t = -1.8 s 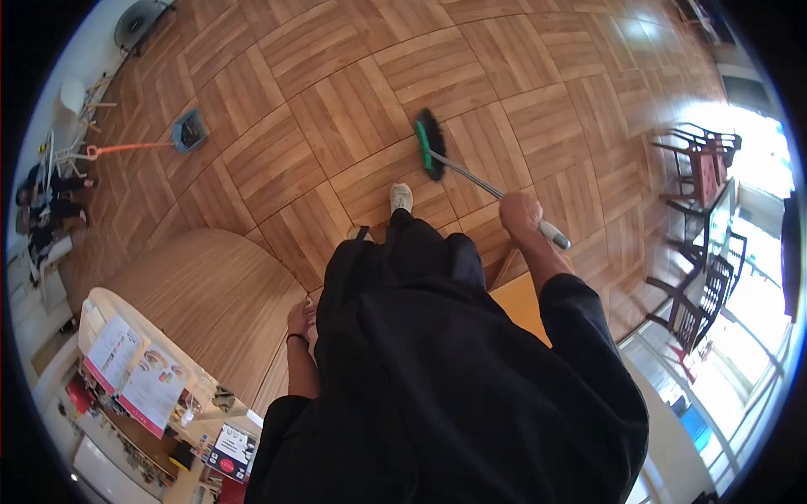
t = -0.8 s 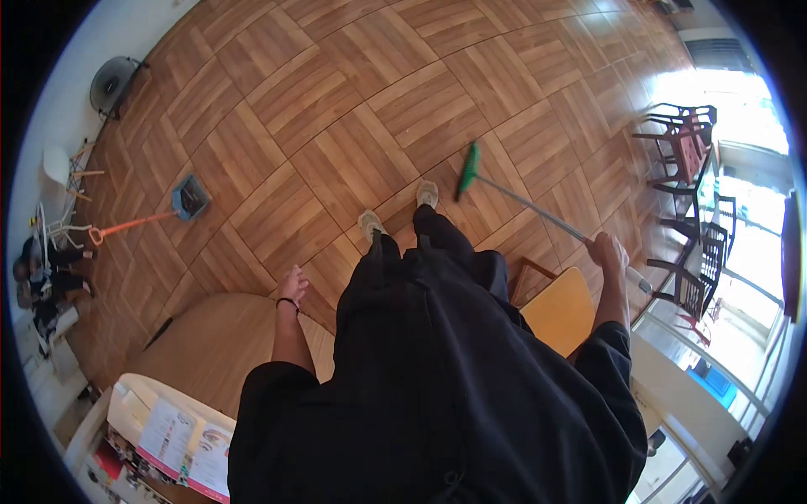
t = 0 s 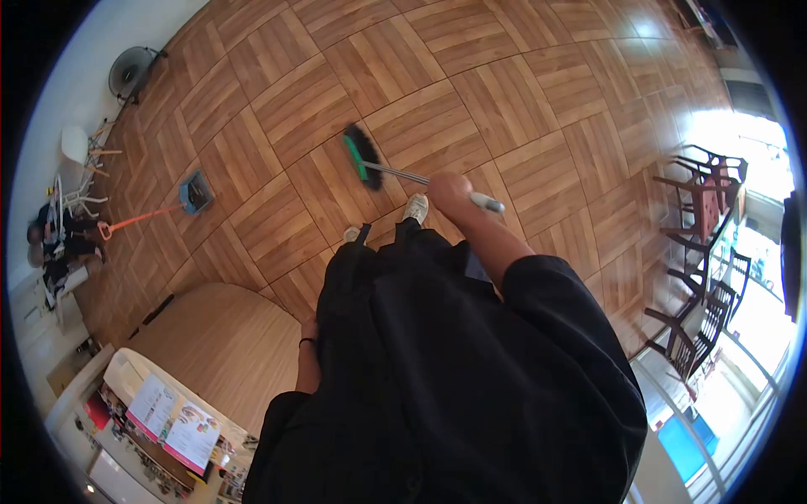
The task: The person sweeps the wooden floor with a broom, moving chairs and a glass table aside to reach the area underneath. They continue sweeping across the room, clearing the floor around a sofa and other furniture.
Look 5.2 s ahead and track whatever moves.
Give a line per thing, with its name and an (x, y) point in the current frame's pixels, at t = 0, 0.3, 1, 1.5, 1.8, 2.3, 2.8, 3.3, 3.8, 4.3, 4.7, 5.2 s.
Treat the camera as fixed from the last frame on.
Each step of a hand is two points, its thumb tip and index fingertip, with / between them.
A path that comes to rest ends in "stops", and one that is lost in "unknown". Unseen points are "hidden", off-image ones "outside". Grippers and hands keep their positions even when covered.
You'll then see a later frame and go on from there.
green broom with silver handle: (410, 176) (396, 157) (532, 109) (328, 90) (333, 67) (565, 59) (598, 67) (471, 21) (466, 28) (609, 29) outside outside
left hand: (317, 308)/(321, 312) (318, 296)/(322, 300) (287, 173)/(292, 183) (271, 193)/(277, 203) (267, 184)/(274, 193) (303, 109)/(305, 119) (340, 84)/(338, 97) (357, 125)/(354, 136) (374, 135)/(370, 149) (362, 69)/(361, 84) (355, 25)/(352, 37) (335, 39)/(336, 49)
right hand: (438, 192)/(441, 193) (441, 167)/(453, 168) (558, 129)/(561, 136) (363, 91)/(372, 95) (379, 58)/(399, 63) (604, 73)/(616, 86) (603, 83)/(602, 86) (488, 34)/(488, 37) (515, 33)/(531, 44) (634, 39)/(638, 46) (575, 7)/(577, 13) outside

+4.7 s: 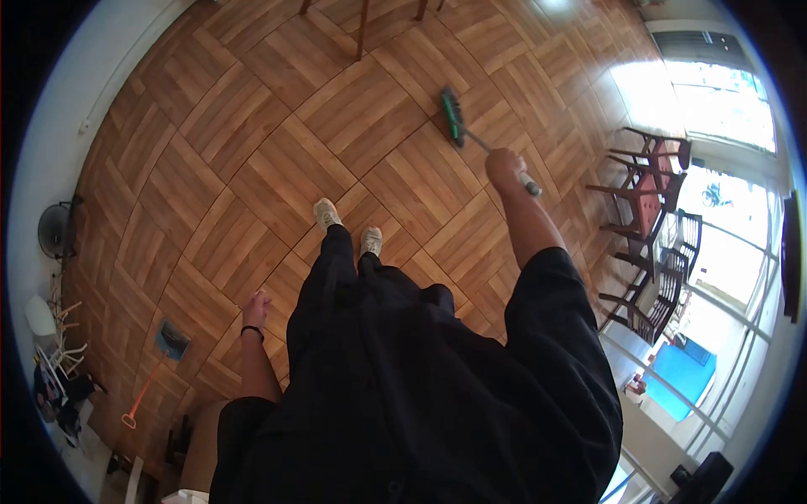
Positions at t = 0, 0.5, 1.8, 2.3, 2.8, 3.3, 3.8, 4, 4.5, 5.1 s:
green broom with silver handle: (482, 144) (277, 196) (484, 35) (312, 78) (195, 143) (296, 17) outside (293, 12) (271, 17) outside
left hand: (262, 290)/(265, 295) (252, 301)/(257, 303) (295, 265)/(302, 270) (237, 254)/(247, 259) (224, 281)/(237, 284) (220, 228)/(231, 231) (225, 163)/(234, 172) (247, 193)/(260, 201) (277, 201)/(284, 207) (184, 177)/(195, 183)
right hand: (495, 161)/(496, 163) (302, 205)/(307, 202) (498, 42)/(501, 46) (331, 86)/(338, 89) (220, 118)/(229, 116) outside outside (317, 4)/(321, 9) outside outside

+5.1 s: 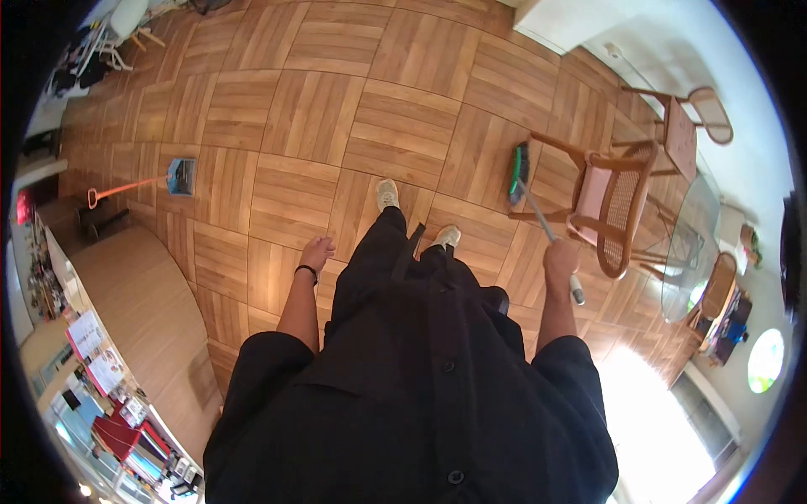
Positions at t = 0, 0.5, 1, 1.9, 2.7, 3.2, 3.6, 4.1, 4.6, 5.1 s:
green broom with silver handle: (541, 219) (330, 158) (406, 136) (516, 109) (546, 88) (578, 74) (427, 25) (339, 20) (581, 25) (637, 50)
left hand: (331, 236)/(332, 243) (297, 274)/(303, 282) (301, 237)/(308, 246) (347, 172)/(344, 182) (363, 192)/(363, 200) (353, 79)/(353, 89) (307, 143)/(314, 155) (313, 153)/(322, 163) (368, 61)/(367, 71) (405, 21)/(400, 32)
right hand: (554, 246)/(556, 250) (365, 165)/(373, 167) (475, 154)/(493, 159) (538, 129)/(538, 135) (598, 103)/(606, 111) (592, 93)/(594, 98) (456, 30)/(461, 36) (382, 6)/(399, 9) (617, 41)/(624, 49) (639, 60)/(639, 64)

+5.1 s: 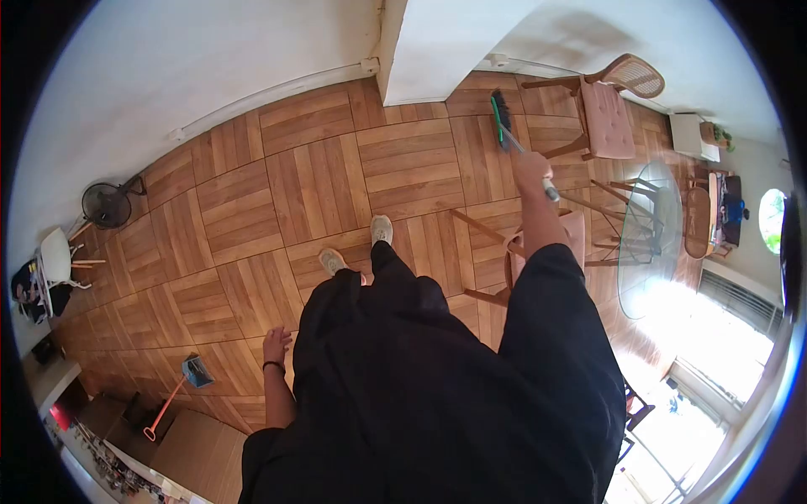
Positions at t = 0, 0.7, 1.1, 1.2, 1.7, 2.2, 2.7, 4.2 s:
green broom with silver handle: (517, 145) (256, 270) (220, 299) (230, 285) (344, 130) (294, 136) (196, 280) (175, 159)
left hand: (281, 326)/(284, 329) (268, 351)/(274, 351) (275, 381)/(283, 381) (275, 372)/(283, 373) (253, 326)/(259, 328) (289, 340)/(297, 345) (258, 353)/(267, 350) (203, 311)/(213, 312)
right hand: (522, 165)/(524, 166) (281, 275)/(286, 272) (244, 276)/(256, 265) (257, 262)/(270, 250) (384, 123)/(394, 122) (315, 136)/(323, 136) (202, 259)/(208, 253) (187, 156)/(192, 157)

